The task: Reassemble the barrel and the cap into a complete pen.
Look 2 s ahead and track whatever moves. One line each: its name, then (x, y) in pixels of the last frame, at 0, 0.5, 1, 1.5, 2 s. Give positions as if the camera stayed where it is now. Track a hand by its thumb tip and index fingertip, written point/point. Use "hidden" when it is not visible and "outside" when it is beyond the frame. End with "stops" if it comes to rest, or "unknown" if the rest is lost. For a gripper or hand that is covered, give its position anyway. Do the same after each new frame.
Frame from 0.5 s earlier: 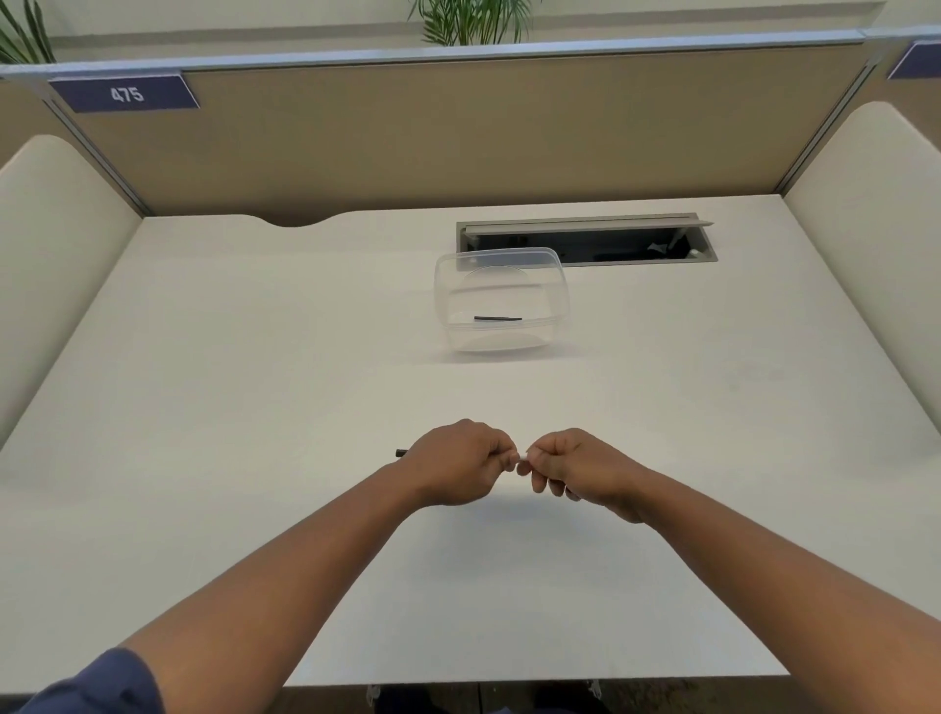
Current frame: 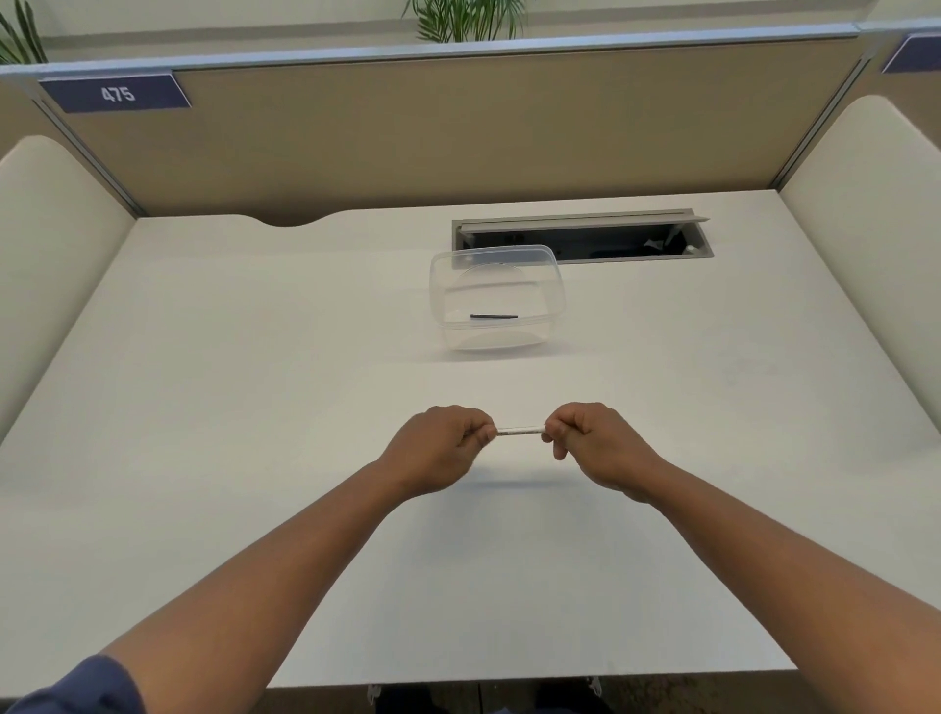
left hand: (487, 427)/(480, 450) (457, 428)/(468, 418) (452, 427)/(465, 423) (458, 428)/(472, 422) (459, 428)/(473, 422)
right hand: (559, 421)/(552, 447) (564, 421)/(553, 418) stops

